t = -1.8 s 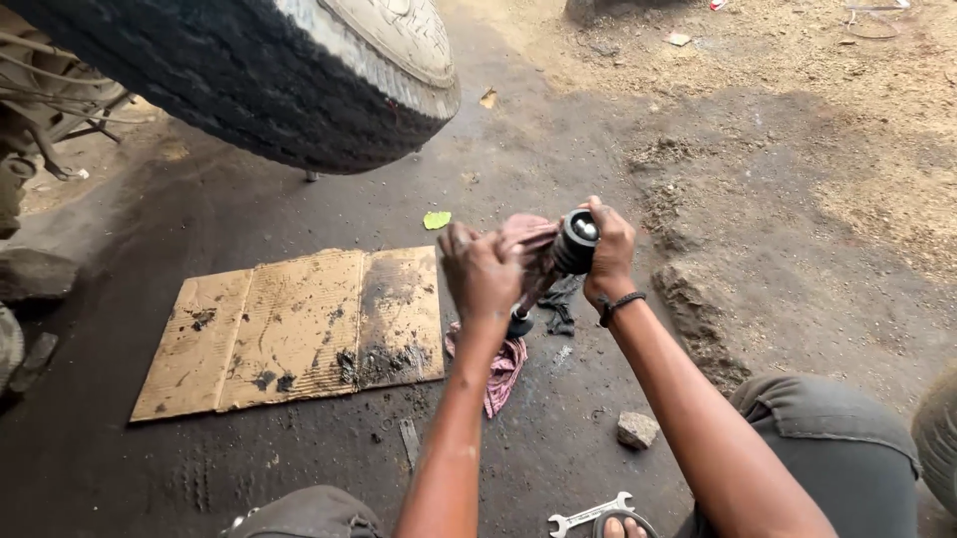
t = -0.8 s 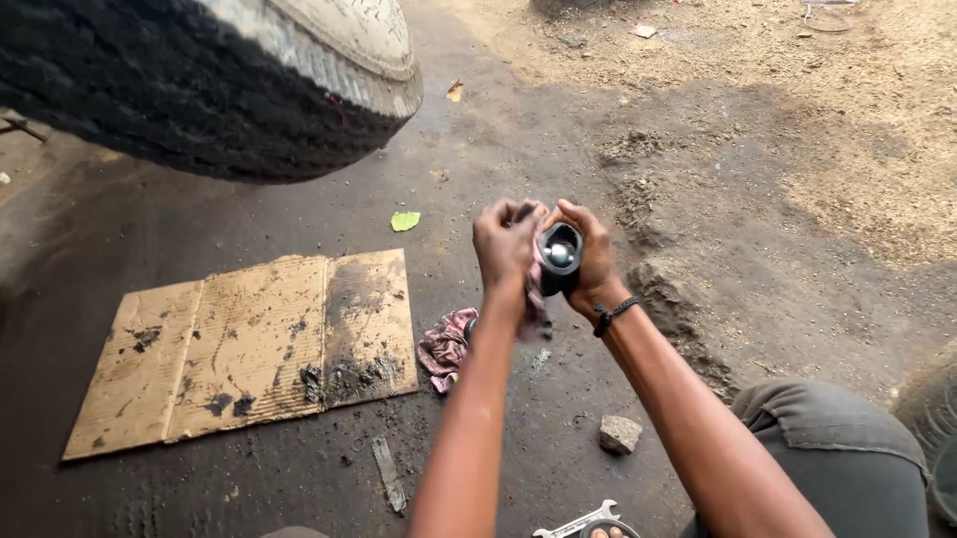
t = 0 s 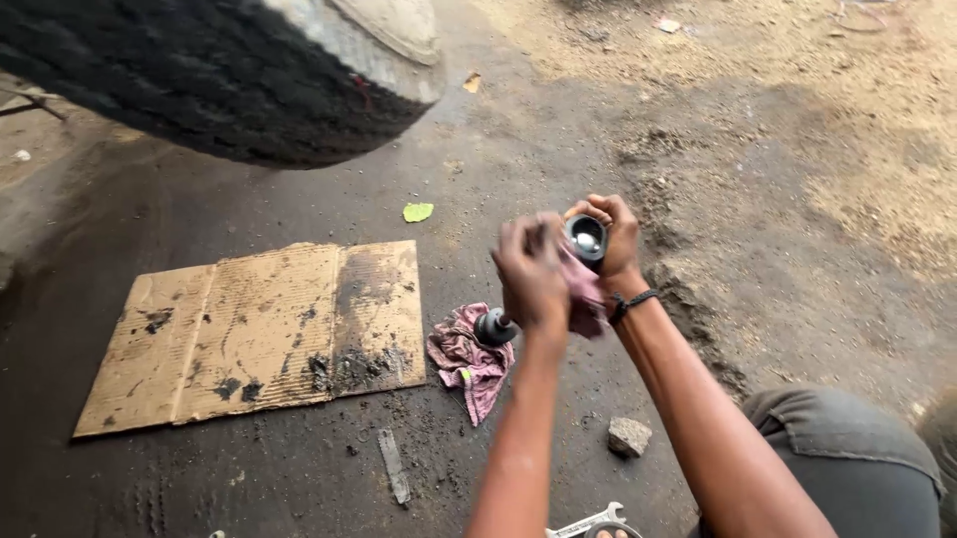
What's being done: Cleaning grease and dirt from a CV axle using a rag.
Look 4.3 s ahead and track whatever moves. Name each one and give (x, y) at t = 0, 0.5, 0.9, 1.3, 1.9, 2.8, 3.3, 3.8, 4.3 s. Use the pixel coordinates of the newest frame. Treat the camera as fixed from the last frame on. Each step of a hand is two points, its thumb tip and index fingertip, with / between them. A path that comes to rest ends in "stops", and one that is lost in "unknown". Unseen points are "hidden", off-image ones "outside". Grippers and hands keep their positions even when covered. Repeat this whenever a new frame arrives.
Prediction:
CV axle with black rubber boots: (568, 260) (572, 263) (568, 251) (584, 254) (572, 261) (560, 258) (560, 277) (543, 262) (556, 267)
greasy pink rag: (580, 291) (553, 291) (558, 269) (578, 282) (561, 253) (573, 291) (532, 284) (543, 299) (515, 315)
left hand: (560, 223)/(547, 235) (548, 240)/(551, 242) (571, 255)/(563, 253) (586, 260)/(567, 248) (547, 197)/(548, 214) (584, 267)/(573, 267) (533, 227)/(531, 234) (513, 258)/(507, 241) (503, 278)/(504, 276)
right hand: (601, 197)/(577, 209) (623, 182)/(584, 198) (625, 198)/(592, 209) (630, 194)/(600, 210) (619, 188)/(581, 215) (640, 196)/(586, 211) (640, 192)/(566, 208) (632, 223)/(567, 227) (645, 211)/(574, 219)

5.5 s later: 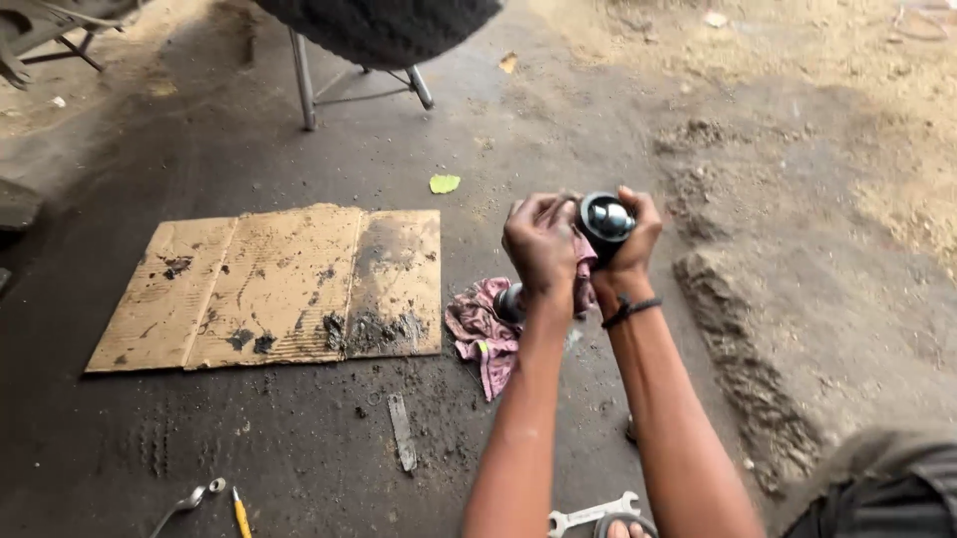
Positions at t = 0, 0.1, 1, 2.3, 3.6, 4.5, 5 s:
CV axle with black rubber boots: (589, 242) (595, 237) (581, 239) (573, 262) (557, 267) (575, 243) (567, 257)
greasy pink rag: (580, 262) (579, 251) (559, 254) (504, 267) (482, 268) (525, 309) (535, 257)
left hand: (558, 194)/(555, 190) (575, 195)/(568, 191) (563, 198)/(560, 190) (464, 236)/(485, 223) (488, 215)/(498, 210) (567, 263)/(562, 243) (546, 216)/(540, 203)
right hand: (630, 189)/(613, 195) (628, 181)/(601, 192) (617, 189)/(597, 189) (632, 177)/(581, 190) (612, 191)/(588, 208) (627, 197)/(605, 204) (604, 196)/(570, 209)

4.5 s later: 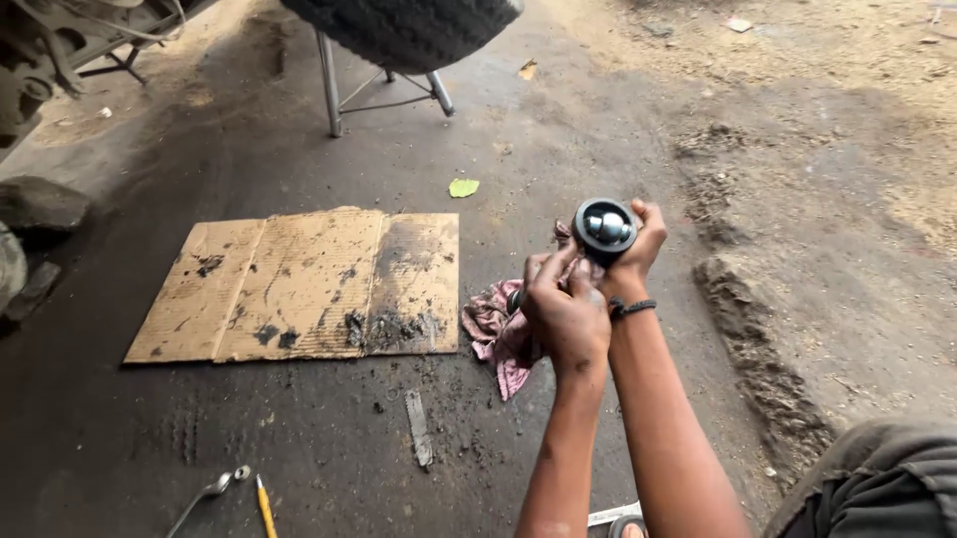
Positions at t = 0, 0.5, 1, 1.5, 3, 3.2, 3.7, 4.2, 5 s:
CV axle with black rubber boots: (589, 247) (581, 260) (583, 241) (569, 259) (482, 261) (467, 266) (438, 254) (463, 248) (451, 253)
greasy pink rag: (538, 311) (548, 260) (527, 333) (540, 269) (535, 234) (599, 247) (427, 279) (442, 275) (510, 272)
left hand: (580, 265)/(575, 245) (559, 219)/(554, 206) (585, 265)/(580, 256) (563, 205)/(569, 194) (451, 233)/(423, 174) (450, 225)/(418, 222) (409, 206)/(390, 221) (438, 204)/(420, 211) (401, 194)/(399, 212)
right hand: (641, 201)/(619, 207) (617, 199)/(583, 212) (652, 194)/(631, 199) (618, 187)/(579, 201) (589, 202)/(593, 210) (628, 190)/(612, 189) (437, 273)/(460, 226) (420, 265)/(425, 252) (529, 224)/(540, 232)

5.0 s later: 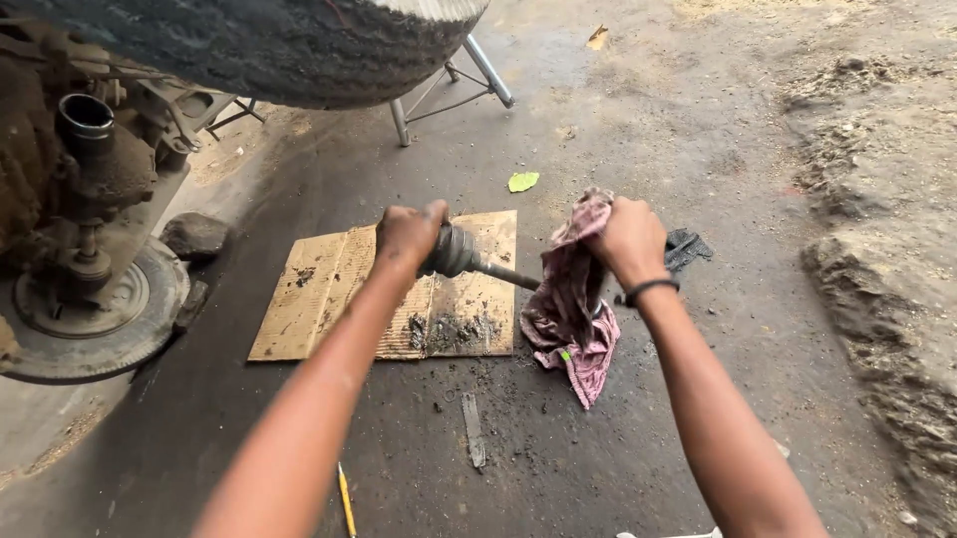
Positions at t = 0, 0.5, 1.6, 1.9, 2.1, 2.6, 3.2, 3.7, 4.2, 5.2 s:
CV axle with black rubber boots: (493, 269) (501, 273) (488, 269) (483, 274) (510, 281) (511, 264) (510, 267) (546, 295) (528, 265) (479, 292)
greasy pink rag: (571, 276) (619, 292) (489, 265) (487, 266) (503, 283) (532, 269) (504, 255) (552, 284) (536, 251) (539, 287)
left hand: (436, 213)/(435, 233) (478, 239)/(448, 226) (466, 224)/(463, 238) (471, 236)/(471, 253) (481, 241)/(472, 245) (526, 255)/(513, 234) (472, 216)/(473, 239) (546, 297)/(550, 283) (494, 191)/(487, 209) (438, 224)/(430, 246)
right hand: (588, 222)/(604, 230) (659, 216)/(664, 210) (470, 288)/(486, 255) (460, 282)/(472, 268) (488, 295)/(490, 285) (496, 284)/(505, 264) (463, 250)/(490, 240) (541, 312)/(523, 309) (478, 235)/(498, 238) (518, 287)/(530, 251)

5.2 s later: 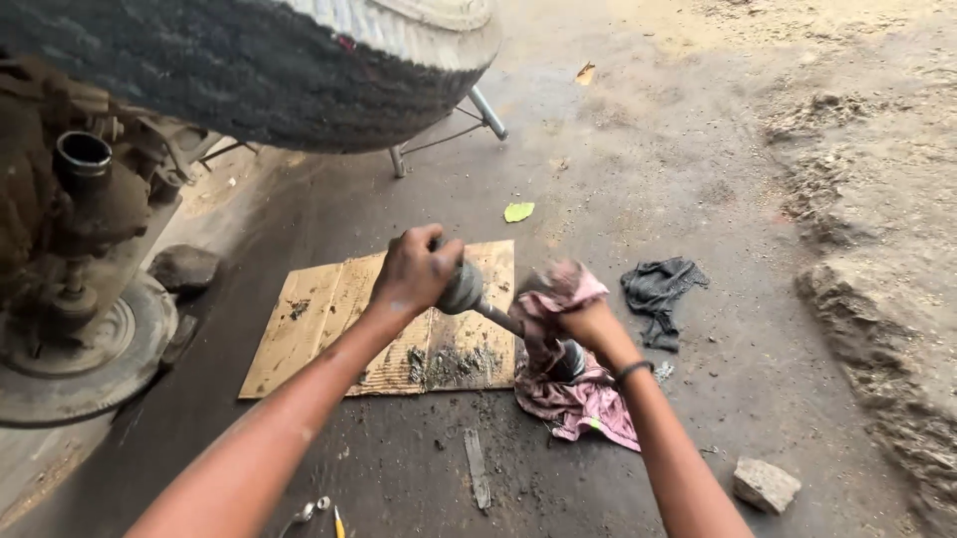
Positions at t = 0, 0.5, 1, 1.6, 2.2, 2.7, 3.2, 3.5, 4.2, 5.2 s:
CV axle with black rubber boots: (493, 312) (486, 301) (478, 305) (481, 305) (479, 299) (487, 284) (508, 290) (488, 301) (492, 303) (517, 287)
greasy pink rag: (553, 306) (580, 283) (576, 306) (591, 317) (520, 281) (525, 339) (522, 286) (546, 322) (512, 295) (513, 265)
left hand: (451, 244)/(443, 266) (430, 244)/(427, 260) (456, 242)/(433, 272) (456, 258)/(439, 261) (462, 251)/(459, 275) (486, 266)/(462, 270) (472, 231)/(462, 250) (445, 245)/(441, 263) (455, 253)/(457, 276) (474, 235)/(469, 250)
right hand: (532, 306)/(544, 270) (602, 290)/(590, 250) (579, 306)/(564, 286) (573, 335)/(554, 286) (462, 308)/(474, 275) (487, 311)/(473, 296) (491, 300)/(497, 301) (537, 348)/(546, 339) (464, 315)/(468, 309) (462, 281)/(477, 289)

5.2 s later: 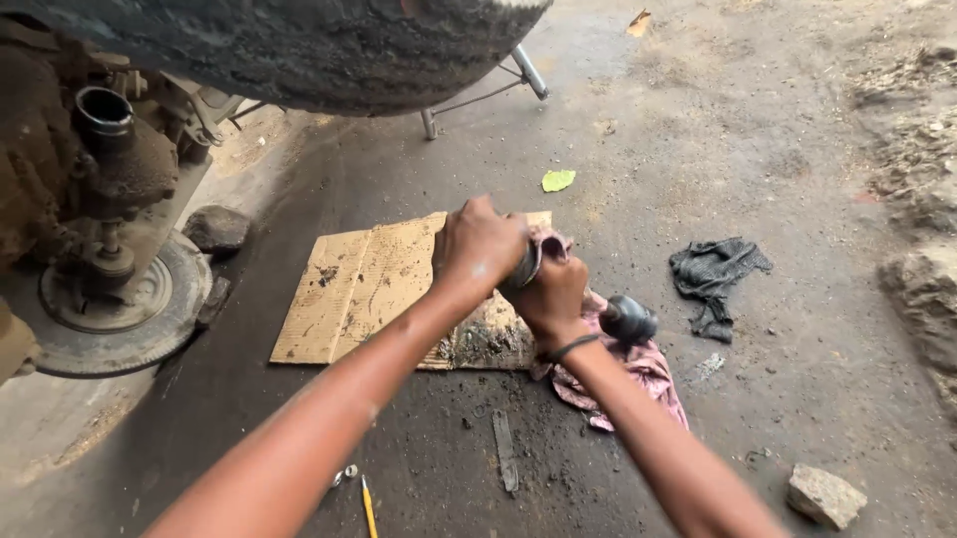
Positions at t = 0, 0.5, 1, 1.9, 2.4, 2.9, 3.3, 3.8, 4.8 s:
CV axle with black rubber boots: (556, 281) (557, 295) (557, 288) (603, 312) (559, 305) (522, 273) (554, 290) (555, 293) (569, 293)
greasy pink rag: (550, 254) (574, 327) (548, 297) (582, 316) (573, 294) (537, 299) (544, 302) (547, 271) (566, 285)
left hand: (511, 221)/(504, 237) (539, 277)/(536, 250) (507, 234)/(489, 259) (583, 283)/(589, 249) (510, 270)/(507, 259) (492, 221)/(494, 245) (485, 220)/(487, 245) (507, 221)/(498, 246) (525, 225)/(513, 246)
right hand: (494, 270)/(510, 278) (533, 313)/(524, 304) (526, 304)/(520, 297) (573, 275)/(568, 263) (560, 305)/(531, 272) (527, 299)/(522, 274) (518, 313)/(517, 300) (533, 251)/(528, 239) (541, 273)/(540, 247)

